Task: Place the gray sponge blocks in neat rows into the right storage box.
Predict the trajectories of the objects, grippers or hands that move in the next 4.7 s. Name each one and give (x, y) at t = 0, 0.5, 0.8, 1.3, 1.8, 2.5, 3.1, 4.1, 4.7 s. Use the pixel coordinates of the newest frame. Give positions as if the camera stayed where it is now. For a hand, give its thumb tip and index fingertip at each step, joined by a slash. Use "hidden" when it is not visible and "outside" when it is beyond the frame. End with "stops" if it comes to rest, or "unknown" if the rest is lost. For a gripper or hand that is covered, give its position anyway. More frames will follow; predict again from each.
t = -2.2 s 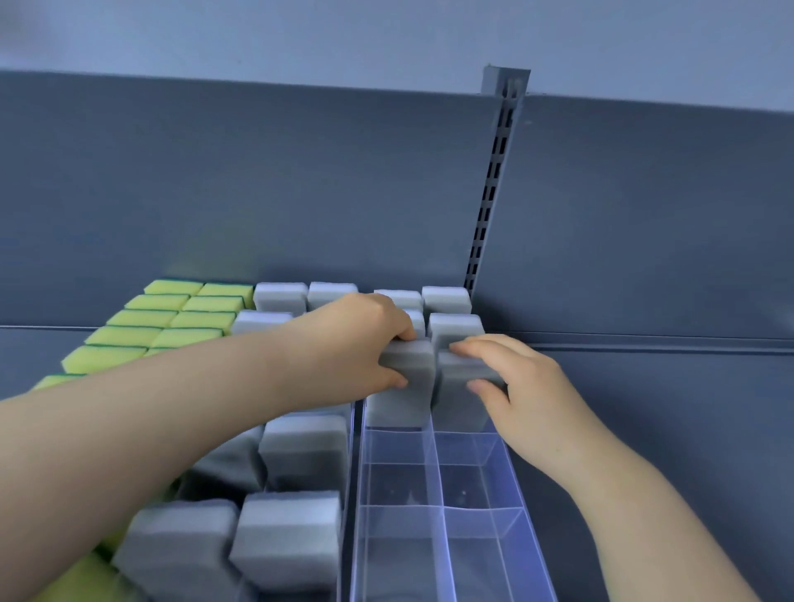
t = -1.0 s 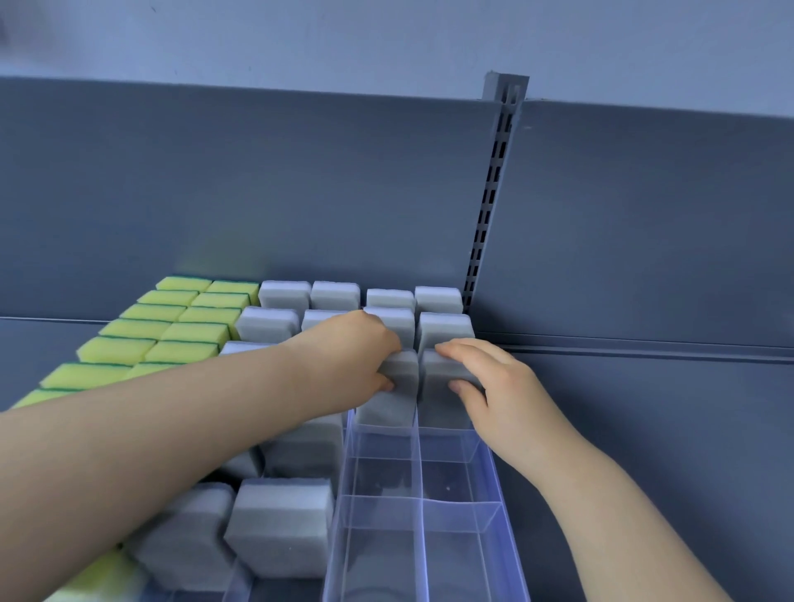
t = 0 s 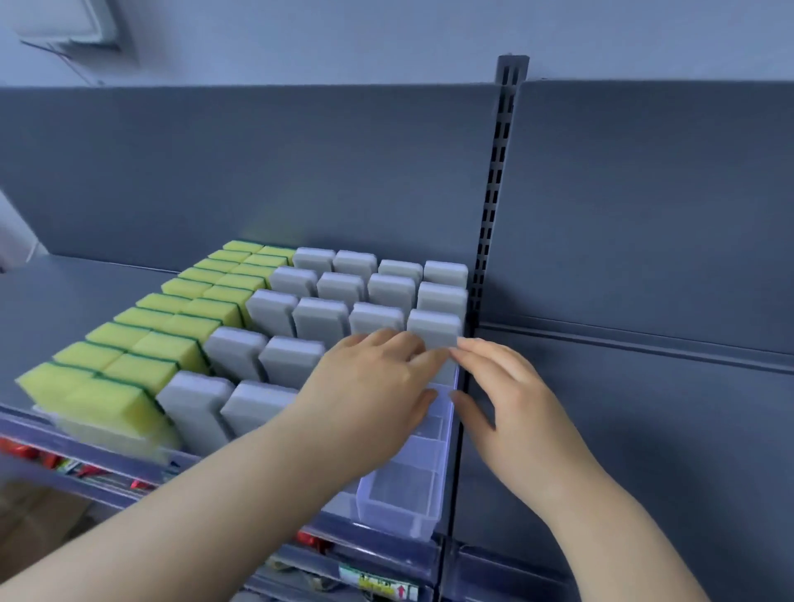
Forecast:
left hand: (428, 393)/(429, 364) outside outside outside unknown
right hand: (451, 393)/(445, 346) outside/(473, 578) outside unknown

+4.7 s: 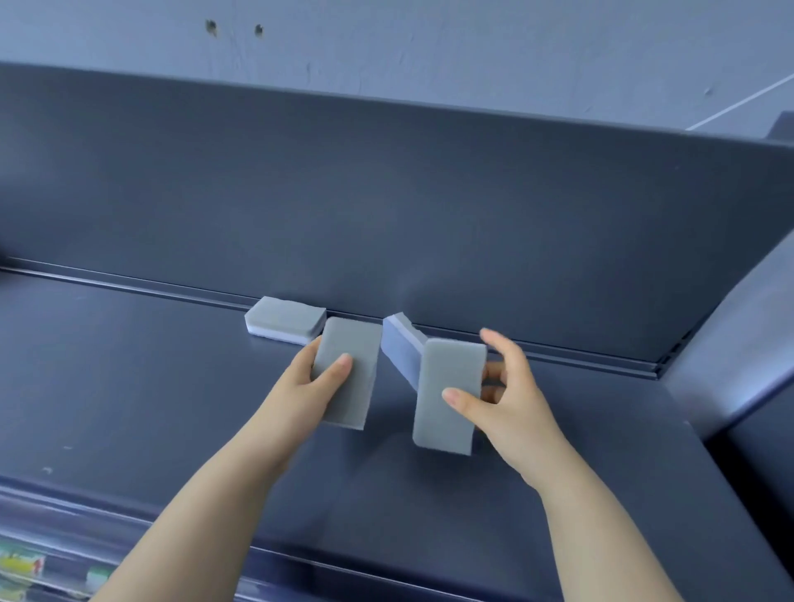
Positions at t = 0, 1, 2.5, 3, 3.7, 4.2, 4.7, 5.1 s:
gray sponge block: (346, 372) (310, 389) outside outside outside outside stops
gray sponge block: (448, 395) (430, 369) outside outside outside outside outside outside
left hand: (352, 355)/(350, 329) (312, 371)/(293, 339) outside outside outside outside outside outside
right hand: (445, 387)/(475, 330) (440, 371)/(472, 344) outside outside outside outside outside outside

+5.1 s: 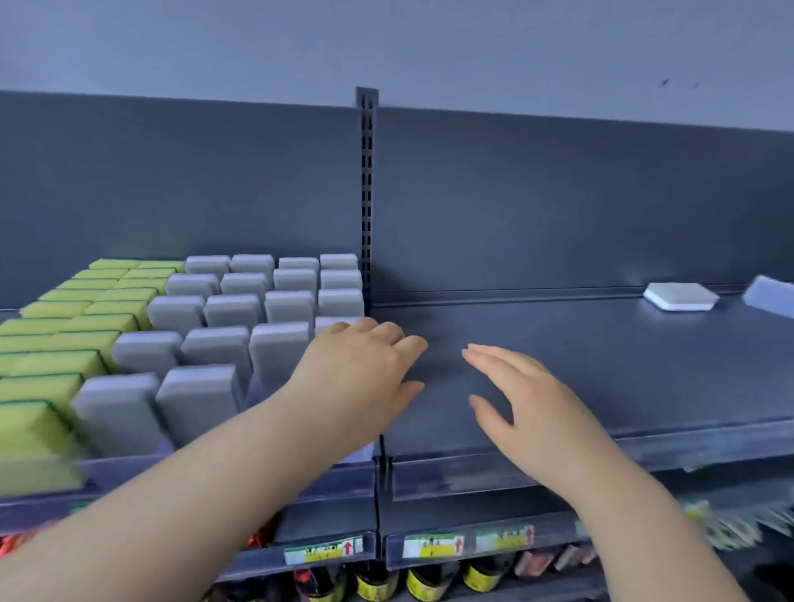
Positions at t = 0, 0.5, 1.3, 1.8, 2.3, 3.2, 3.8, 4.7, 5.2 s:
gray sponge block: (680, 295) (680, 295) (680, 295) (680, 295) (701, 313) (738, 330) (756, 322) (772, 314) outside
gray sponge block: (772, 295) (772, 295) (772, 295) (772, 295) (771, 300) (769, 323) (787, 317) outside outside
left hand: (414, 392)/(410, 353) outside/(732, 568) outside (729, 329)/(729, 312) (741, 303)/(725, 297) (792, 318)/(736, 280) outside/(784, 274) outside outside
right hand: (469, 389)/(456, 337) outside outside outside outside outside/(790, 292) outside outside outside

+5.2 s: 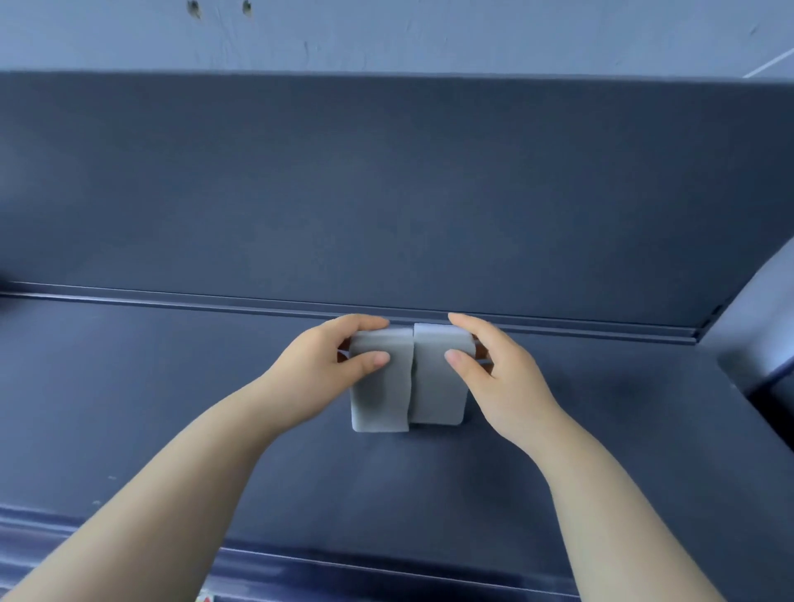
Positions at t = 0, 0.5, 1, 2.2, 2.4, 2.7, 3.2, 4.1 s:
gray sponge block: (381, 379) (64, 441) outside outside outside outside outside outside
gray sponge block: (440, 374) (159, 427) outside outside outside outside outside outside
left hand: (384, 352)/(392, 321) (67, 396)/(64, 360) outside outside outside outside outside outside
right hand: (449, 349)/(444, 313) (161, 402)/(152, 351) outside outside outside outside outside outside

